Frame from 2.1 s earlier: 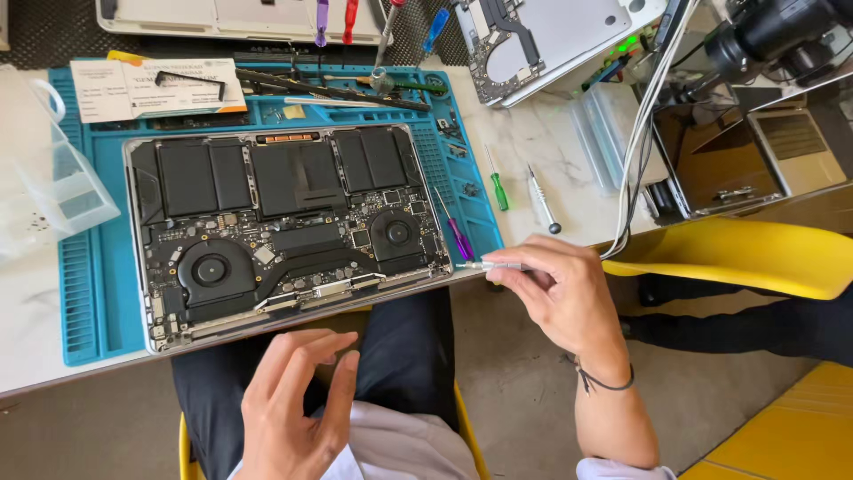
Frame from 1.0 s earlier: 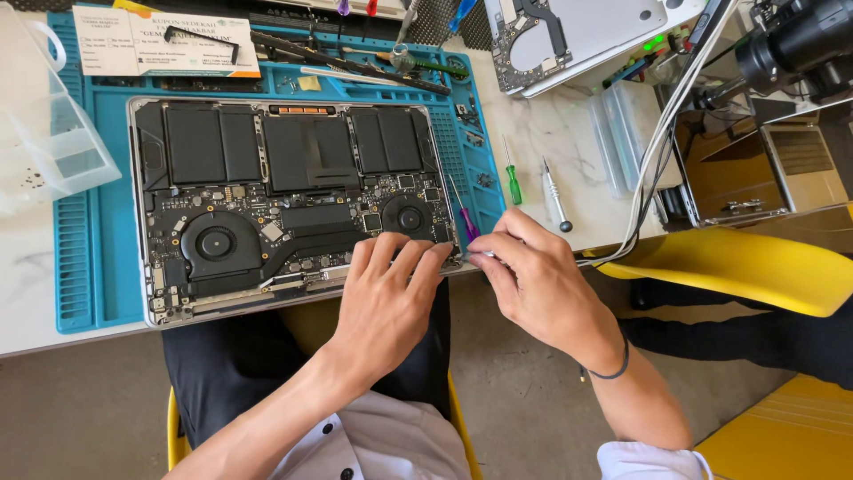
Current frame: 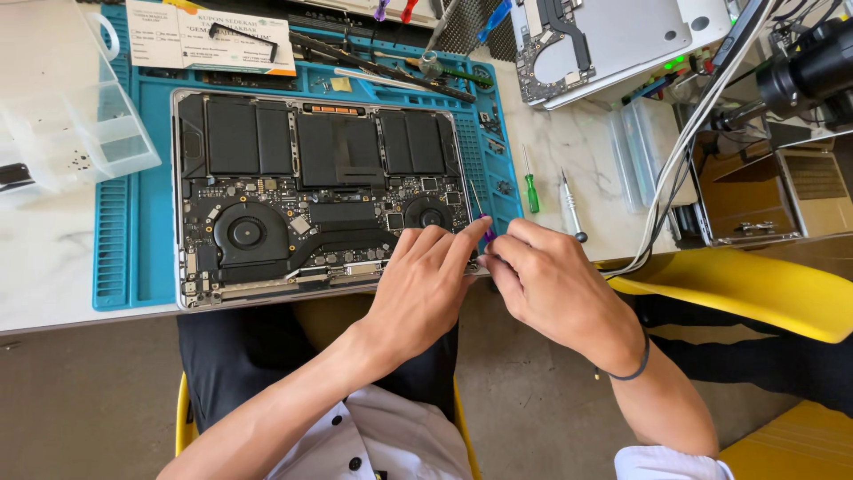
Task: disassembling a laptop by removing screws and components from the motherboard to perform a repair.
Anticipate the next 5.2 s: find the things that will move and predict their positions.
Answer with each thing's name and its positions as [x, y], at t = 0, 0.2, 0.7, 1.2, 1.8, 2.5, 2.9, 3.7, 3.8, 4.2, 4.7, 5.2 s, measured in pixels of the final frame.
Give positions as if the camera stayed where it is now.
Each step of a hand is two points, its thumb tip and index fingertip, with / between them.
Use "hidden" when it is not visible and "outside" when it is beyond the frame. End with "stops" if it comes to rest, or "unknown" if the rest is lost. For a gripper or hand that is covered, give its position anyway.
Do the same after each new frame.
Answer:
left hand: [468, 277]/[486, 219] [468, 277]/[486, 219] [471, 268]/[497, 212] [474, 265]/[509, 209] [468, 267]/[504, 219] [474, 262]/[489, 272] [482, 265]/[482, 263] [454, 281]/[460, 249] [452, 277]/[456, 251] [453, 276]/[449, 259] [457, 280]/[457, 255] [468, 271]/[489, 212]
right hand: [493, 257]/[494, 262] [490, 257]/[496, 264] [488, 252]/[499, 264] [495, 253]/[503, 261] [497, 253]/[503, 262] [504, 248]/[501, 259] [506, 250]/[494, 254] [484, 259]/[471, 250] [489, 252]/[487, 260] [485, 258]/[485, 249] [490, 261]/[481, 264] [497, 263]/[490, 265]

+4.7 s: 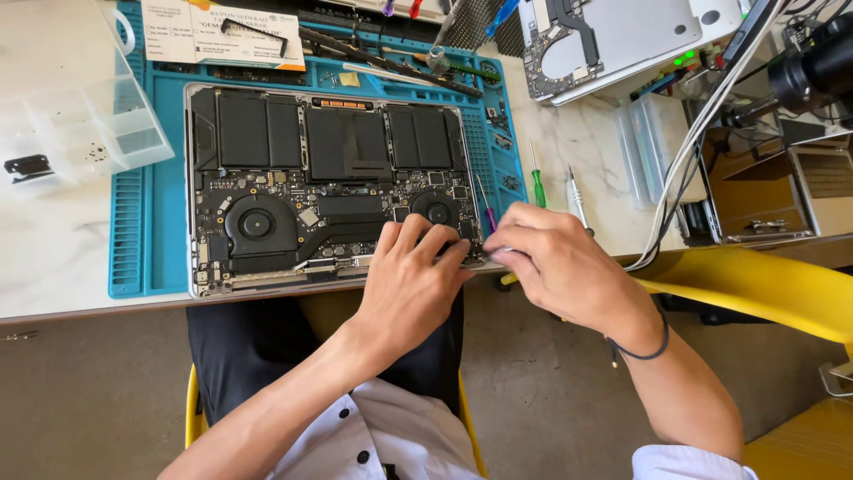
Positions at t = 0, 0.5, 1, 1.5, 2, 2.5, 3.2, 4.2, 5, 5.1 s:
silver precision screwdriver: [504, 251] [507, 245] [516, 247] [531, 250] [541, 249] [628, 255] [601, 256] [562, 237] [513, 246] [510, 247]
left hand: [464, 271]/[464, 245] [475, 262]/[497, 203] [476, 261]/[494, 215] [467, 251]/[507, 214] [481, 261]/[513, 214] [448, 208]/[470, 211] [264, 220]/[277, 218] [129, 116]/[133, 110] [423, 284]/[422, 270] [434, 278]/[438, 261]
right hand: [497, 251]/[488, 254] [504, 253]/[497, 255] [502, 250]/[495, 256] [504, 254]/[505, 254] [524, 248]/[513, 249] [619, 254]/[633, 240] [608, 264]/[602, 235] [556, 247]/[557, 212] [507, 243]/[509, 247] [505, 243]/[505, 246]

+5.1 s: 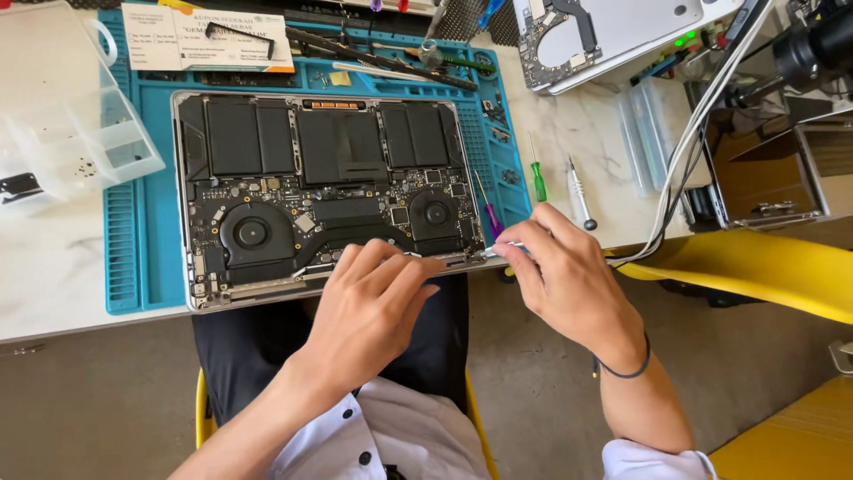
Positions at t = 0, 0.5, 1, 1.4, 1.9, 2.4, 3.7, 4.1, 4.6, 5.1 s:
left hand: [434, 283]/[438, 266] [456, 269]/[467, 238] [462, 277]/[486, 214] [460, 273]/[486, 210] [458, 272]/[488, 208] [470, 255]/[502, 198] [469, 260]/[481, 269] [485, 265]/[487, 248] [463, 279]/[469, 225] [463, 280]/[476, 226]

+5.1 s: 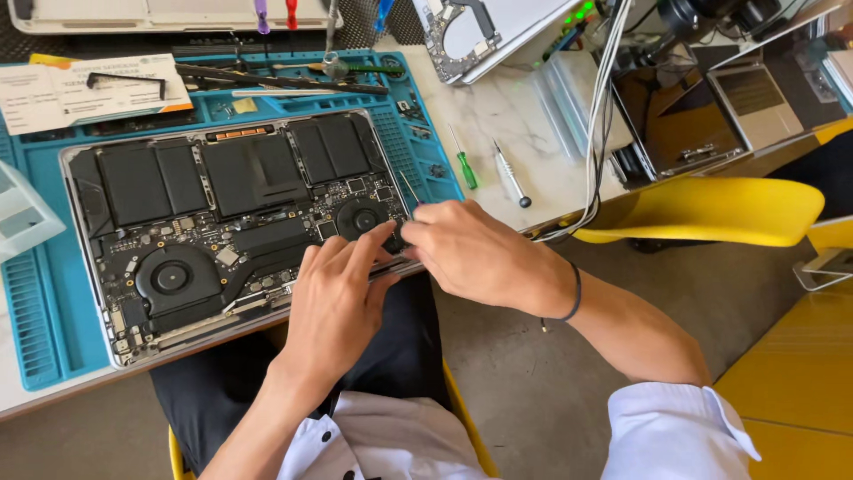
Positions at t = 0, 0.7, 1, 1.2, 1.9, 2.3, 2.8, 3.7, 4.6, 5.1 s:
silver precision screwdriver: hidden hidden [416, 240] [411, 243] [426, 244] [435, 236] [435, 240] [279, 293] [103, 354] hidden
left hand: [395, 280]/[393, 226] [389, 279]/[391, 223] [390, 274]/[394, 218] [393, 273]/[400, 214] [401, 264]/[402, 215] [256, 257]/[253, 251] outside [113, 377]/[91, 367] [111, 381]/[48, 360] [24, 420]/outside
right hand: [415, 245]/[421, 254] [417, 241]/[411, 252] [413, 245]/[405, 247] [415, 249]/[405, 247] [413, 239]/[410, 253] [424, 240]/[412, 239] [422, 244]/[414, 245] [258, 308]/[261, 292] [93, 362]/[97, 354] [78, 365]/[109, 340]

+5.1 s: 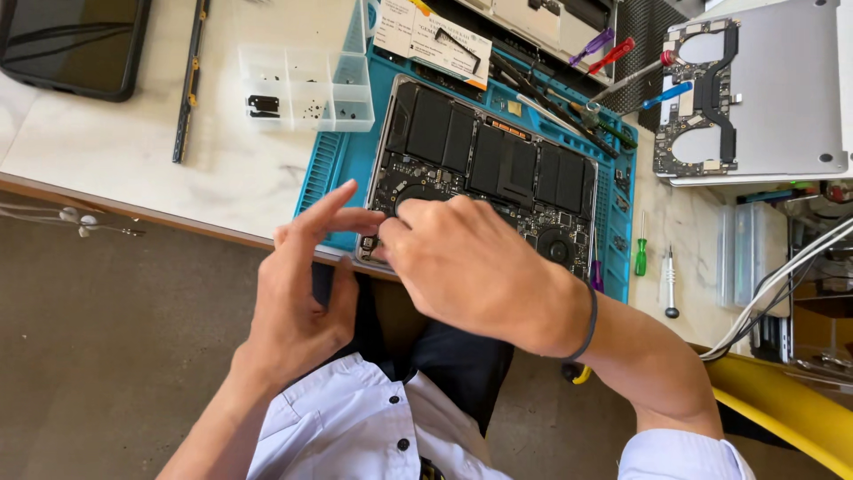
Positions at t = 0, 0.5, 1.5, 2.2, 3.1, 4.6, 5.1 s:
left hand: [337, 268]/[351, 188] [377, 260]/[388, 182] [370, 253]/[381, 276] [393, 278]/[364, 200] [380, 267]/[370, 225] [366, 228]/[357, 211] [358, 102]/[350, 92]
right hand: [378, 249]/[396, 241] [377, 247]/[410, 246] [405, 241]/[415, 263] [379, 253]/[379, 251] [402, 246]/[391, 258] [417, 232]/[422, 227] [416, 239]/[421, 234]

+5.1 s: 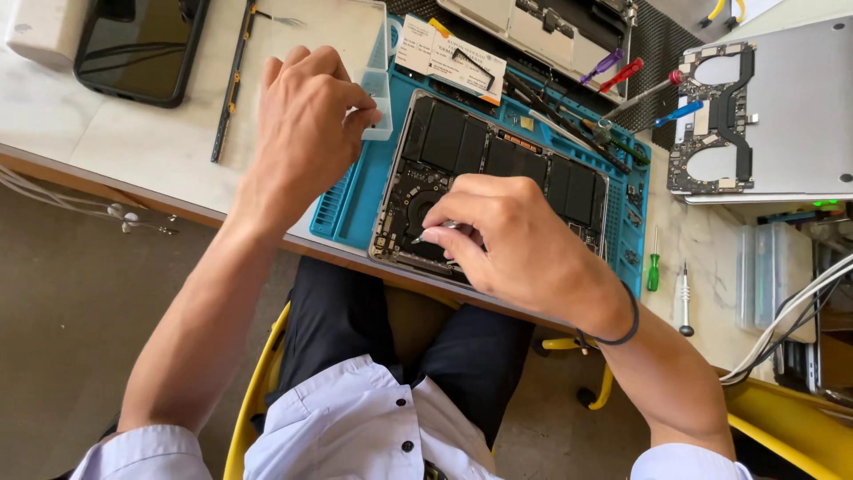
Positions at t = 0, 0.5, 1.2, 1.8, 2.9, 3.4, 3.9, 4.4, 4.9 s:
silver precision screwdriver: [443, 231] [403, 238] hidden hidden hidden hidden hidden hidden hidden
left hand: [378, 112]/[371, 104] [355, 219]/[385, 187] [361, 249]/[377, 209] [376, 261]/[387, 204] [356, 270]/[346, 275] [368, 264]/[367, 276] [397, 276]/[395, 224] [384, 266]/[385, 226] [384, 264]/[384, 219]
right hand: [424, 235]/[429, 230] [389, 244]/[393, 243] [391, 246]/[396, 254] [367, 251]/[406, 234] [353, 255]/[401, 245] [395, 239]/[407, 248] [395, 234]/[395, 238] [393, 238]/[400, 246] [361, 274]/[397, 234]

